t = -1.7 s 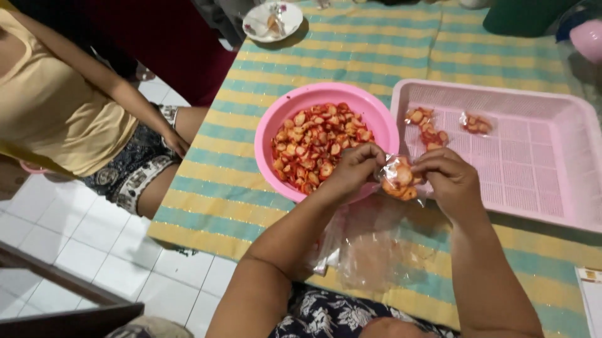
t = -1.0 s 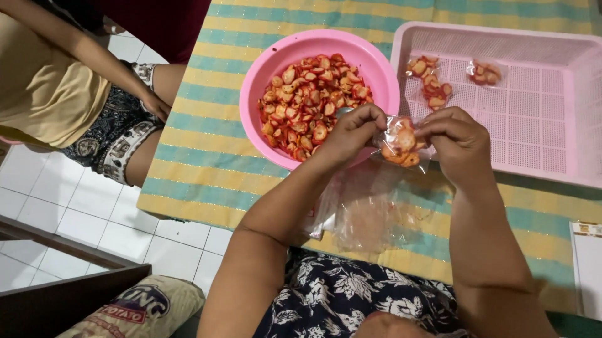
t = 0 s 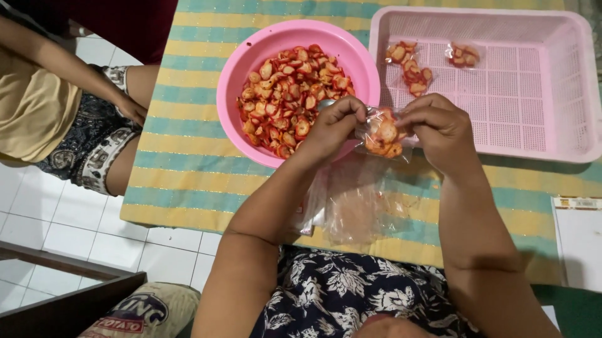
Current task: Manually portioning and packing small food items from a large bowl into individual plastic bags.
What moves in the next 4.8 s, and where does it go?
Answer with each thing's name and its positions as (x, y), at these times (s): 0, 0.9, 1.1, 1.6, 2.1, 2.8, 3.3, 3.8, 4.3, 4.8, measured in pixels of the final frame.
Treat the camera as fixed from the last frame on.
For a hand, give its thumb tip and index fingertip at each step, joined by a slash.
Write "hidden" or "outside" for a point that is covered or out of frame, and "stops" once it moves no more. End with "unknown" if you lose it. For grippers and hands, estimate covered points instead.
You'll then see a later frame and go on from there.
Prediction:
small clear plastic bag of red-orange snack slices: (385, 133) (385, 134) (387, 134) (379, 114) (387, 116) (382, 117) (383, 117) (384, 120) stops
left hand: (358, 119)/(363, 117) (373, 123)/(371, 117) (375, 129)/(370, 113) (366, 114)/(360, 105) (372, 119)/(367, 111) (364, 116)/(359, 105) (367, 119)/(360, 106) (358, 115)/(360, 106) (363, 119)/(366, 112) (369, 121)/(365, 112)
right hand: (414, 121)/(399, 124) (417, 123)/(398, 123) (415, 120)/(400, 118) (409, 121)/(431, 72) (388, 128)/(406, 76) (394, 126)/(403, 78) (400, 126)/(403, 82) (400, 127)/(400, 86) (385, 140)/(411, 77) (387, 135)/(407, 79)

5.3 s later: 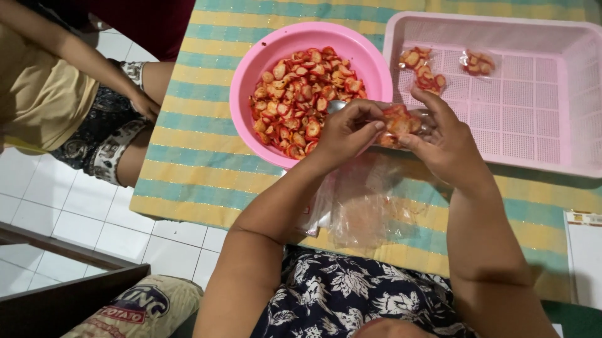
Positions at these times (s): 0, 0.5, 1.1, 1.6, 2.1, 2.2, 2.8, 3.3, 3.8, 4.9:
left hand: (380, 123)/(378, 114) (379, 119)/(380, 113) (372, 119)/(376, 114) (372, 118)/(376, 113) (371, 118)/(376, 113) (372, 119)/(375, 113) (368, 115)/(375, 103) (387, 127)/(375, 82) (384, 131)/(377, 89) (390, 125)/(384, 83)
right hand: (401, 139)/(418, 88) (404, 140)/(414, 95) (409, 137)/(411, 96) (411, 137)/(411, 95) (412, 139)/(413, 97) (412, 139)/(413, 96) (413, 136)/(413, 95) (411, 138)/(413, 94) (402, 138)/(418, 90) (407, 134)/(420, 87)

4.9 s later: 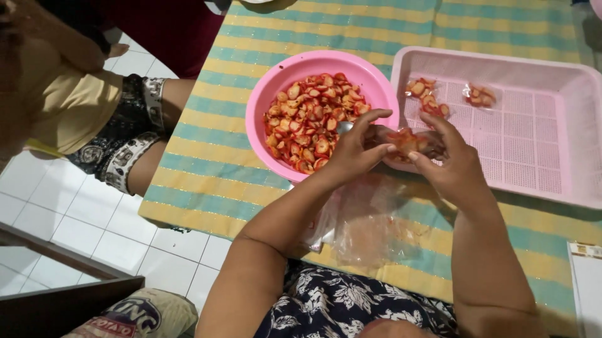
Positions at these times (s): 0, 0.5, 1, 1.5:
small clear plastic bag of red-orange snack slices: (405, 144) (441, 138) (448, 126) (448, 126)
left hand: (395, 147)/(391, 108) (388, 139)/(385, 113) (384, 136)/(383, 112) (379, 148)/(383, 127)
right hand: (411, 155)/(424, 113) (448, 150)/(466, 105) (479, 126)/(505, 90) (435, 151)/(440, 120)

